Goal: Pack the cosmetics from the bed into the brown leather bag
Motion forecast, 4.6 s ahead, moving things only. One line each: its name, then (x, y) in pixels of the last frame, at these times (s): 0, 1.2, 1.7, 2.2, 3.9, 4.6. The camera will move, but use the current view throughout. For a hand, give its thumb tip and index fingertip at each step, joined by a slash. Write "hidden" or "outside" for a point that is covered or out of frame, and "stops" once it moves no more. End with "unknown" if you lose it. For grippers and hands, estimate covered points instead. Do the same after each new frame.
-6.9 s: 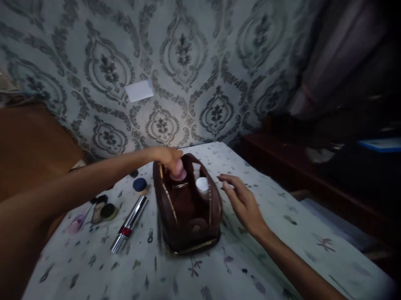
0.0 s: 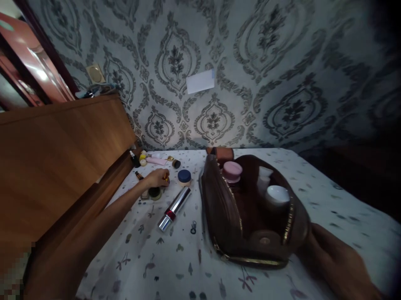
blue-lidded jar: (184, 178) hidden hidden hidden (239, 185) (227, 197)
small orange container: (166, 178) hidden hidden hidden (238, 192) (238, 192)
right hand: (295, 225)/(294, 229) (303, 258)/(297, 237) (302, 258)/(296, 235) (302, 257)/(293, 234) (307, 260)/(301, 237) (305, 260)/(301, 236)

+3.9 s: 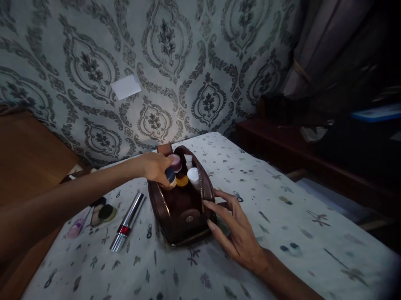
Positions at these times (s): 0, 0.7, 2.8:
blue-lidded jar: (170, 176) (170, 189) (169, 186)
green jar with black lid: (107, 213) (107, 213) (102, 190)
left hand: (171, 185)/(169, 166) (168, 190)/(171, 181) (101, 195)/(103, 184)

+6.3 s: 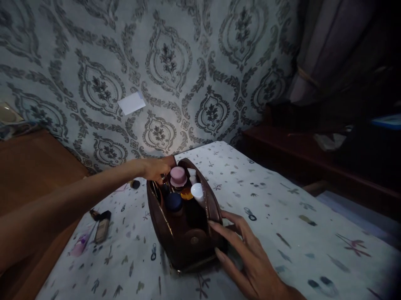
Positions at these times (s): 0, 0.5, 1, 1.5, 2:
silver tube with red band: (165, 181) (159, 177) (162, 179) (163, 179) (165, 171)
left hand: (160, 183)/(163, 181) (155, 183)/(159, 164) (149, 178)/(149, 179) (150, 177)/(151, 177) (150, 177)/(157, 170)
right hand: (220, 246)/(209, 224) (192, 192)/(181, 184) (161, 179)/(162, 176) (163, 177)/(163, 174) (165, 165)/(165, 165)

